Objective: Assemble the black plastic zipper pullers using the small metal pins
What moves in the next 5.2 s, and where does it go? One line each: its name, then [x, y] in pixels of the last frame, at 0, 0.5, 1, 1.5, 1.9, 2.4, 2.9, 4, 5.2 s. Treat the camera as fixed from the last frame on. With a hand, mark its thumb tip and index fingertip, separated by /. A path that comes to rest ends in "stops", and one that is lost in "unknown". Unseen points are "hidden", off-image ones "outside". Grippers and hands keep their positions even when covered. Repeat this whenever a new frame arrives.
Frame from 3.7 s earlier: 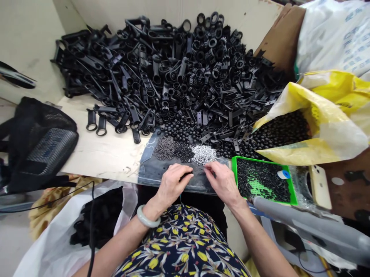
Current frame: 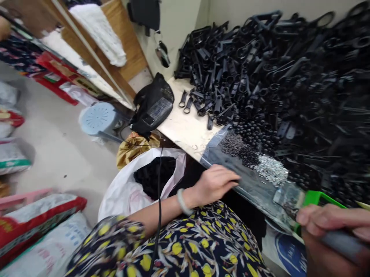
black plastic puller with ring end: hidden hidden hidden [230, 108] [217, 117] [212, 145] [239, 171] [235, 180] [226, 183]
small black plastic ring insert: hidden hidden hidden hidden [251, 107] [249, 139] [244, 168] [241, 178] [231, 181]
left hand: [238, 185]/[241, 181] [172, 185]/[174, 183] [228, 118]/[229, 114] [235, 110]/[230, 108] [222, 121]/[215, 117] [213, 147]/[215, 140] [245, 177]/[239, 167] [241, 183]/[243, 184] [230, 187]/[227, 190]

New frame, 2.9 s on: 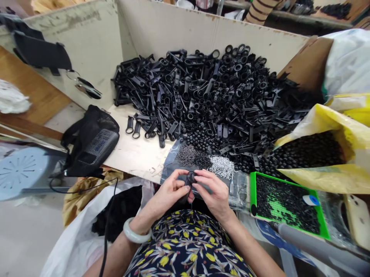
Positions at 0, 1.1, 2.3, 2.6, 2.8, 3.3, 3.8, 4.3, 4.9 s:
black plastic puller with ring end: [188, 182] [189, 191] [184, 197] [186, 193] [186, 202] [184, 195] [181, 193] [174, 184] [171, 172]
small black plastic ring insert: [192, 177] [194, 187] [188, 193] [188, 190] [189, 199] [186, 190] [183, 188] [178, 180] hidden
left hand: [193, 186]/[191, 177] [194, 192]/[198, 192] [189, 199]/[188, 202] [187, 197]/[188, 197] [192, 207]/[195, 209] [190, 200]/[188, 193] [188, 197]/[186, 192] [181, 188]/[180, 183] [174, 171]/[175, 173]
right hand: [196, 184]/[194, 180] [202, 194]/[197, 190] [194, 197]/[189, 189] [194, 194]/[188, 186] [196, 200]/[189, 193] [192, 193]/[186, 186] [187, 193]/[183, 183] [194, 184]/[190, 175] [189, 166]/[191, 167]

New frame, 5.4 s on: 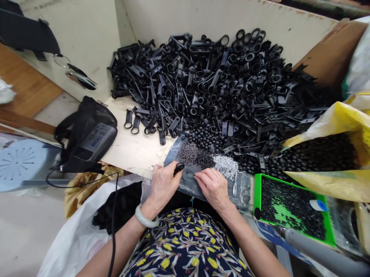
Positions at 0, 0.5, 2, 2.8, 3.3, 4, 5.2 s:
black plastic puller with ring end: [178, 168] [177, 164] [181, 185] [184, 187] [186, 188] [187, 188] [189, 184]
left hand: [179, 168]/[179, 171] [178, 164]/[178, 168] [196, 183]/[191, 187] [197, 180]/[186, 192] [199, 180]/[191, 190] [196, 180]/[197, 184] [192, 195]/[194, 186]
right hand: [197, 177]/[196, 176] [199, 179]/[196, 178] [198, 187]/[193, 184] [200, 183]/[196, 180] [200, 183]/[197, 181] [204, 183]/[202, 182] [196, 190]/[192, 189]

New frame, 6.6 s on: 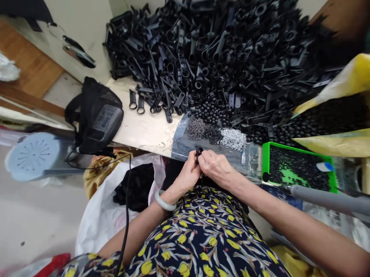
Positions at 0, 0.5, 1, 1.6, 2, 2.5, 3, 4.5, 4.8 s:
thin metal pick tool: [243, 158] [243, 158] [243, 158] [243, 158] [243, 158] [243, 158] hidden [221, 146] [221, 152]
left hand: [203, 164]/[203, 156] [208, 164]/[205, 153] [208, 163]/[206, 155] [211, 170]/[207, 156] [212, 170]/[207, 157] [208, 166]/[206, 154] [208, 165]/[206, 154] [209, 154]/[204, 148] [207, 152]/[202, 147]
right hand: [204, 160]/[201, 161] [203, 168]/[203, 167] [203, 158]/[205, 158] [200, 164]/[201, 158] [204, 167]/[201, 163] [207, 156]/[204, 156] [207, 155]/[206, 156] [227, 154]/[221, 154] [226, 155]/[218, 152]

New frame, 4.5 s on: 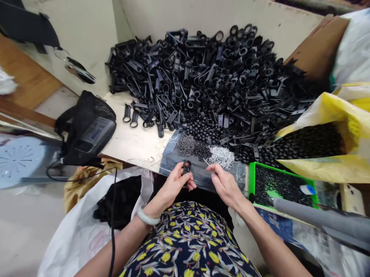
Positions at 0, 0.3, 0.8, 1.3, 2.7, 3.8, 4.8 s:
thin metal pick tool: [208, 164] [208, 171] [198, 176] [198, 176] [198, 176] [198, 175] [192, 172]
left hand: [195, 173]/[191, 166] [193, 171]/[190, 164] [199, 178]/[197, 170] [196, 176]/[196, 172] [194, 174]/[196, 168] [193, 176]/[196, 170] [189, 169]/[189, 169]
right hand: [212, 174]/[207, 172] [212, 175]/[204, 170] [206, 181]/[196, 173] [206, 180]/[196, 174] [205, 181]/[196, 174] [207, 182]/[197, 173] [198, 185]/[193, 172]

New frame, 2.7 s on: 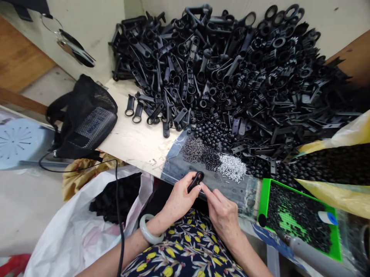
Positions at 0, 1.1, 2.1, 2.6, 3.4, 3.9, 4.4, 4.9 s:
left hand: [200, 187]/[202, 178] [198, 188]/[202, 181] [194, 181]/[194, 179] unknown
right hand: [211, 196]/[201, 185] [213, 196]/[202, 183] [203, 199]/[199, 183] [208, 201]/[199, 188] [205, 188]/[194, 184] stops

